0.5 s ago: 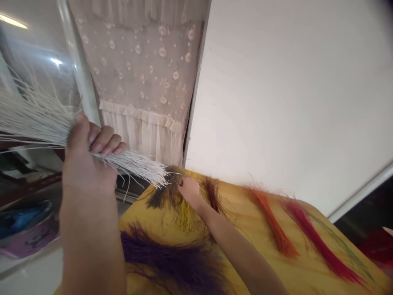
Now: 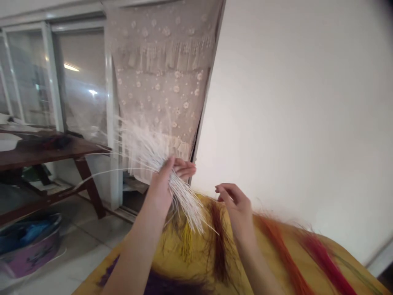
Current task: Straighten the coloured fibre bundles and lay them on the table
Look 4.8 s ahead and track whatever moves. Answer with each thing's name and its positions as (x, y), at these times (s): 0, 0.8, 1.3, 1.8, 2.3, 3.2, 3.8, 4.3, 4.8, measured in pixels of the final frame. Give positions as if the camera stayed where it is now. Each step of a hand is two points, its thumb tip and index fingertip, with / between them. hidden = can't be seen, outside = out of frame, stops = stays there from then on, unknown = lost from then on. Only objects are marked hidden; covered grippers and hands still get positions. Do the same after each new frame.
white fibre bundle: (163, 166) (225, 194) (226, 194) (229, 196) (230, 195) (242, 215) (239, 222) (222, 213) (233, 218)
left hand: (176, 152)/(183, 165) (239, 186)/(244, 198) (242, 190)/(247, 202) (244, 189)/(249, 205) (244, 185)/(246, 198) (263, 218)/(248, 227) (264, 226)/(249, 229) (242, 197)/(238, 205) (252, 202)/(255, 204)
right hand: (220, 186)/(217, 189) (249, 211)/(244, 208) (236, 224)/(238, 222) (252, 222)/(249, 219) (246, 220)/(244, 223) (254, 225)/(249, 213) (252, 218)/(246, 216) (350, 209)/(343, 209) (262, 216)/(260, 223)

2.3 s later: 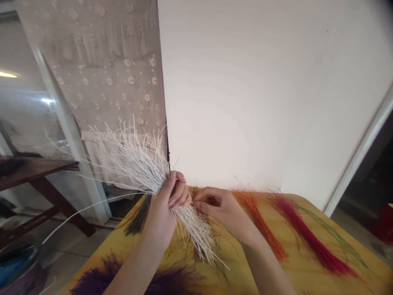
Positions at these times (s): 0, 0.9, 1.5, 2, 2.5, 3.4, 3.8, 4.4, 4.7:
white fibre bundle: (165, 184) (187, 200) (194, 206) (177, 202) (184, 204) (169, 192) (163, 184) (152, 187) (160, 187)
left hand: (180, 170)/(184, 183) (206, 197)/(195, 210) (216, 203)/(204, 210) (192, 182)/(195, 190) (199, 184)/(208, 185) (185, 176)/(187, 185) (178, 171)/(177, 184) (172, 171)/(170, 185) (179, 177)/(169, 198)
right hand: (196, 202)/(194, 206) (191, 207)/(184, 197) (196, 200)/(189, 200) (275, 170)/(272, 171) (209, 195)/(208, 202) (176, 210)/(188, 178) (173, 225)/(170, 218) (165, 241)/(180, 259) (169, 231)/(198, 243)

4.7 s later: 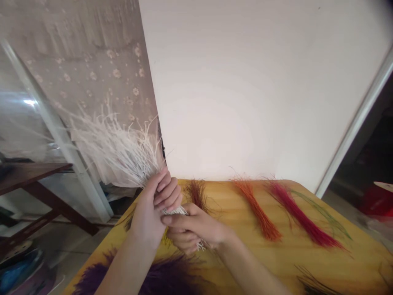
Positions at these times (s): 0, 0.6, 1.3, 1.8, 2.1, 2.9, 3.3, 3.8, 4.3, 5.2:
white fibre bundle: (150, 180) (132, 177) (114, 175) (79, 188) (119, 176) (77, 186) (63, 188) (60, 193) (56, 195) (37, 206)
left hand: (169, 169)/(159, 190) (149, 162)/(140, 187) (129, 162)/(122, 186) (102, 166)/(94, 192) (136, 158)/(130, 187) (104, 166)/(93, 195) (90, 164)/(83, 200) (92, 166)/(86, 207) (79, 168)/(75, 215) (40, 172)/(46, 225)
right hand: (162, 221)/(192, 231) (157, 234)/(173, 236) (175, 216)/(172, 198) (187, 197)/(186, 196) (197, 182)/(194, 188) (186, 206)/(181, 209) (188, 207)/(183, 209) (167, 205)/(164, 212) (163, 210)/(161, 220) (174, 213)/(176, 217)

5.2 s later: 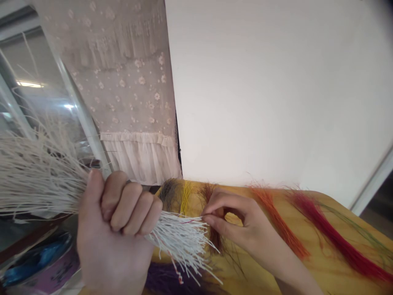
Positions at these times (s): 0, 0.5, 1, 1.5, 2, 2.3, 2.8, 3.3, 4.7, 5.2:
white fibre bundle: (95, 197) (101, 194) (95, 197) (96, 197) (87, 202) (86, 202) (91, 202) (101, 202) (86, 210) (84, 214)
left hand: (97, 168)/(101, 215) (113, 165)/(112, 214) (95, 167)/(97, 212) (102, 164)/(100, 214) (82, 169)/(87, 217) (84, 171)/(88, 217) (103, 169)/(100, 219) (118, 170)/(108, 222) (85, 176)/(91, 223) unknown
right hand: (203, 216)/(204, 220) (195, 219)/(197, 224) (203, 223)/(206, 226) (200, 221)/(204, 226) (207, 240)/(213, 242) (214, 223)/(214, 237) (203, 225)/(207, 231) (199, 229)/(199, 234) (204, 236)/(206, 236) (198, 225)/(199, 229)

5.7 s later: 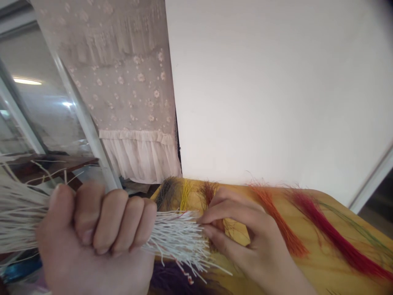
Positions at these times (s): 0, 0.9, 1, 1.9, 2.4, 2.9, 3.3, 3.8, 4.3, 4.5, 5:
white fibre bundle: (74, 221) (81, 217) (79, 217) (76, 217) (74, 217) (75, 214) (76, 213) (74, 211) stops
left hand: (63, 187)/(81, 243) (81, 181)/(92, 233) (78, 181)/(88, 233) unknown
right hand: (201, 226)/(200, 230) (210, 241)/(211, 244) (212, 242)/(213, 244) (210, 243)/(212, 246) (212, 238)/(215, 241) (209, 236)/(212, 239) (206, 237)/(206, 240) (206, 242)/(204, 247) (208, 237)/(202, 244) (202, 249)/(200, 241) (202, 243)/(197, 242)

